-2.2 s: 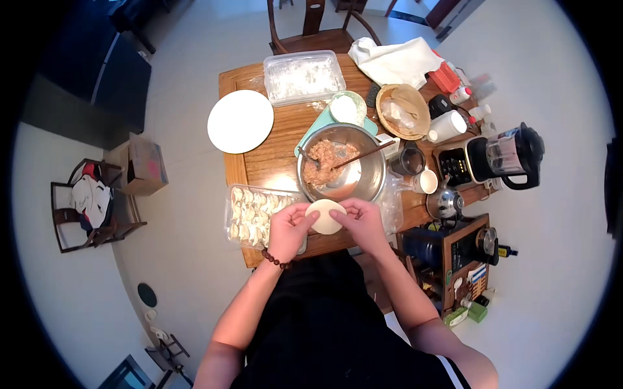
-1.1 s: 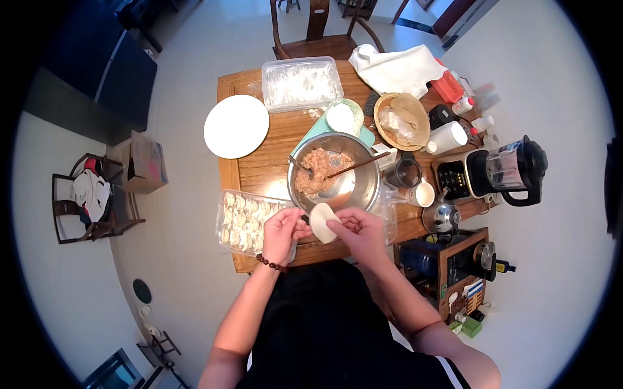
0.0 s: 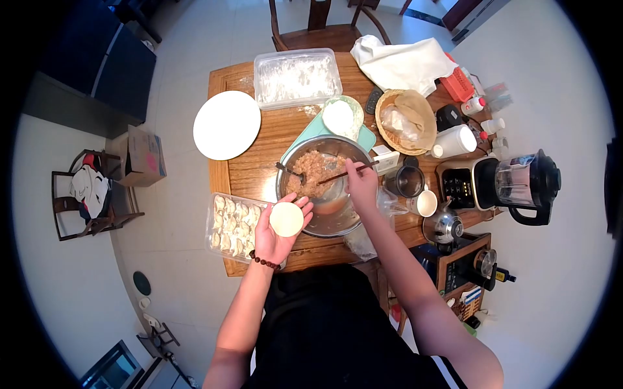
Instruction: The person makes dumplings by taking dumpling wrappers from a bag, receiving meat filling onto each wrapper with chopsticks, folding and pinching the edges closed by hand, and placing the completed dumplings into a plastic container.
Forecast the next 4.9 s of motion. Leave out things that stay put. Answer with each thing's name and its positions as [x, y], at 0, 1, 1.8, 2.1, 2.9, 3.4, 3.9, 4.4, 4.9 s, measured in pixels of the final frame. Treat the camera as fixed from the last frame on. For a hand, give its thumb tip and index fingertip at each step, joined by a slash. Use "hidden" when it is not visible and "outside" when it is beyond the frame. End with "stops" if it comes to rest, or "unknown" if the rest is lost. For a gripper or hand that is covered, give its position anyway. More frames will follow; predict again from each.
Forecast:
pair of brown wooden chopsticks: [348, 173] [367, 180] [360, 179] [361, 180] [358, 180] [373, 183] [377, 180] [359, 175] [359, 178]
left hand: [269, 202]/[295, 195] [266, 202]/[278, 192] [264, 203]/[278, 192] [264, 203]/[278, 193] [262, 205]/[277, 195] [275, 199]/[297, 194] [275, 194]/[299, 191] [272, 197]/[297, 193] [268, 198]/[294, 194]
right hand: [349, 162]/[347, 171] [374, 171]/[373, 181] [368, 170]/[366, 179] [371, 171]/[369, 178] [369, 171]/[366, 178] [390, 175]/[386, 182] [395, 173]/[391, 181] [365, 168]/[361, 173] [370, 168]/[366, 176]

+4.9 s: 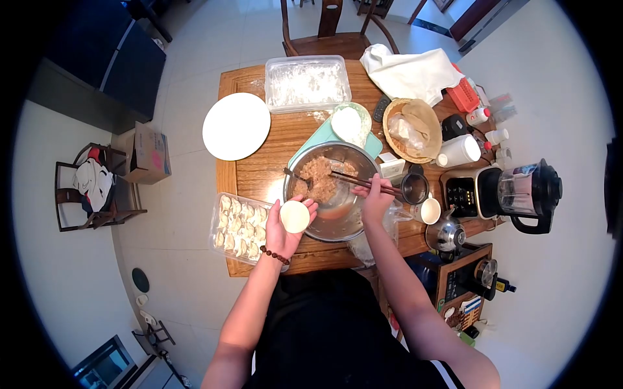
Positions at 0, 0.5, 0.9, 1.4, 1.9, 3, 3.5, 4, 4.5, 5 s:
round dumpling wrapper: [295, 216] [298, 215] [302, 206] [302, 206] [303, 207] [299, 207] [299, 203] [300, 204] [306, 209] [298, 210]
pair of brown wooden chopsticks: [366, 184] [377, 187] [378, 202] [375, 205] [380, 205] [373, 183] [389, 202] [391, 205] [380, 202] [393, 173]
portion of meat filling: hidden [332, 174] [316, 199] [306, 206] [307, 207] [298, 208] [298, 205] [298, 205] [305, 211] [296, 211]
left hand: [276, 200]/[302, 197] [281, 198]/[305, 196] [278, 188]/[308, 183] [277, 186]/[312, 180] [275, 186]/[311, 181] [271, 188]/[307, 183] [268, 184]/[305, 178] [267, 183]/[307, 176] [273, 185]/[317, 181] [266, 190]/[306, 185]
right hand: [377, 174]/[372, 182] [394, 177]/[389, 185] [403, 189]/[398, 197] [396, 192]/[390, 198] [402, 192]/[399, 199] [381, 172]/[379, 180] [422, 185]/[414, 194] [426, 186]/[417, 195] [415, 182]/[405, 191] [422, 163]/[414, 171]

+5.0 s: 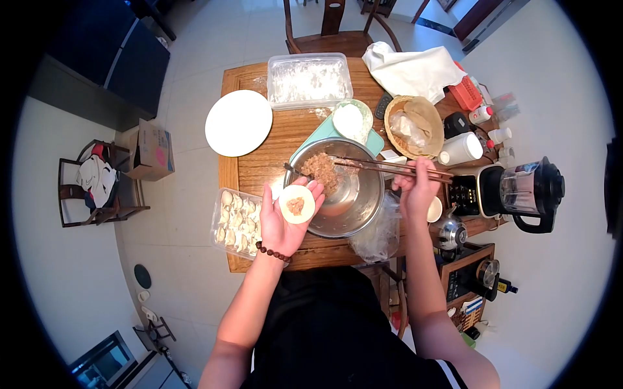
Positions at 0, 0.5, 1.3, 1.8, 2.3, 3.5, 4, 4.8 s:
pair of brown wooden chopsticks: [392, 168] [368, 176] [369, 175] [362, 172] [379, 180] [373, 198] [377, 216] [381, 209]
left hand: [266, 183]/[305, 179] [263, 185]/[302, 182] [263, 186]/[302, 182] [264, 186]/[302, 183] [270, 182]/[305, 180] [273, 180]/[315, 180] stops
right hand: [422, 158]/[414, 166] [378, 166]/[374, 174] [383, 165]/[377, 173] [372, 162]/[368, 170] [406, 173]/[399, 179] [403, 181]/[394, 190] [395, 211]/[389, 214] [404, 195]/[398, 204]

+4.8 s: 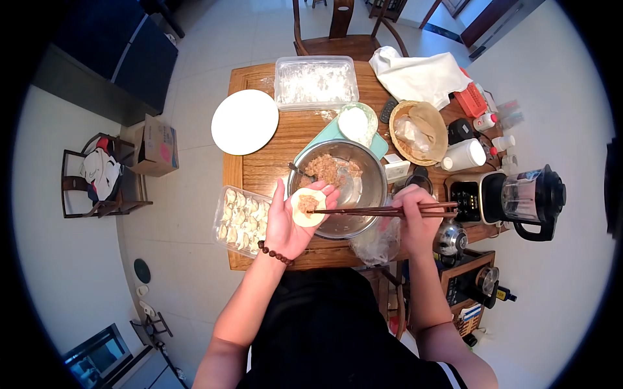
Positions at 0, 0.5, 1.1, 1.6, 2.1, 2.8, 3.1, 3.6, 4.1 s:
round dumpling wrapper: [309, 207] [303, 213] [297, 220] [303, 219] [307, 220] [282, 255] [255, 287] [233, 321] [219, 324]
pair of brown wooden chopsticks: [383, 211] [393, 183] [355, 160] [362, 167] [367, 174] [363, 181] stops
portion of meat filling: [308, 205] [302, 212] [296, 219] [302, 218] [306, 219] [284, 250] [254, 287] [233, 321] [218, 328]
left hand: [278, 180]/[322, 182] [275, 188]/[314, 189] [267, 197]/[307, 196] [272, 195]/[313, 195] [276, 195]/[317, 197] [272, 229]/[307, 218] [249, 268]/[288, 255] [221, 284]/[268, 301] [203, 286]/[250, 304]
right hand: [405, 197]/[399, 205] [415, 169]/[406, 178] [354, 150]/[359, 156] [380, 147]/[389, 147] [390, 170]/[409, 157] [299, 278]/[296, 251] [265, 302]/[258, 280] [234, 334]/[224, 316] [218, 336]/[205, 322]

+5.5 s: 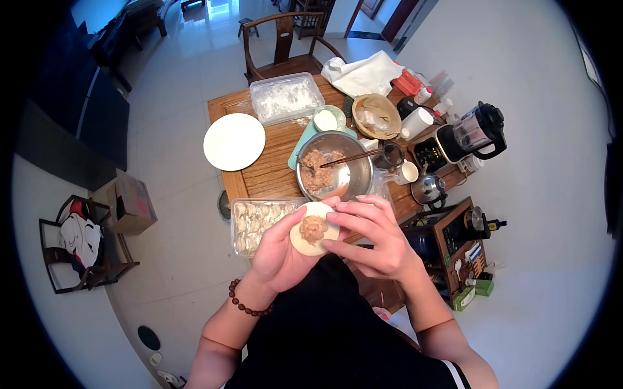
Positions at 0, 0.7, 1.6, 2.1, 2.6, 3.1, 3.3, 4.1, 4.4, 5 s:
round dumpling wrapper: [314, 229] [314, 232] [312, 232] [310, 236] [310, 234] [307, 238] [306, 240] [316, 235] [314, 237] [320, 235]
portion of meat filling: [312, 229] hidden [308, 234] [312, 236] [308, 235] [302, 236] [298, 238] hidden hidden hidden
left hand: [301, 207]/[335, 199] [303, 208]/[339, 206] [301, 212]/[336, 206] [305, 215]/[334, 208] [330, 255]/[319, 188] [324, 252]/[314, 187] [325, 253]/[316, 191] [320, 247]/[317, 216] [320, 246]/[318, 214] [324, 246]/[318, 210]
right hand: [344, 250]/[330, 242] [329, 253]/[318, 246] [326, 251]/[318, 242] [324, 249]/[323, 240] [320, 237]/[318, 215] [313, 239]/[315, 206] [314, 237]/[315, 208] [319, 236]/[315, 221] [321, 235]/[317, 226] [323, 238]/[319, 225]

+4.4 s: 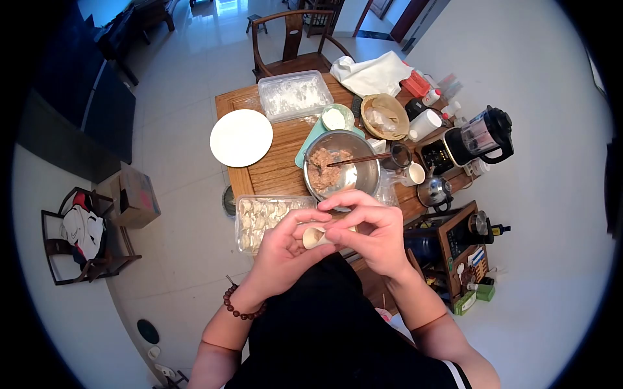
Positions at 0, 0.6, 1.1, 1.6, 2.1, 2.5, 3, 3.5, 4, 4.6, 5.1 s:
left hand: [329, 247]/[327, 214] [333, 247]/[328, 210] [308, 237]/[315, 218] [309, 248]/[321, 224] [313, 251]/[324, 227] [311, 249]/[322, 227] [313, 250]/[322, 228] [315, 250]/[322, 226] [322, 258]/[326, 229] [322, 247]/[311, 223] [335, 252]/[323, 228]
right hand: [330, 236]/[327, 227] [332, 238]/[329, 225] [341, 258]/[339, 209] [339, 262]/[337, 232] [338, 255]/[340, 238] [338, 262]/[341, 241] [337, 256]/[341, 243] [337, 255]/[342, 230] [333, 260]/[337, 238] [337, 242]/[349, 201] [336, 244]/[344, 214]

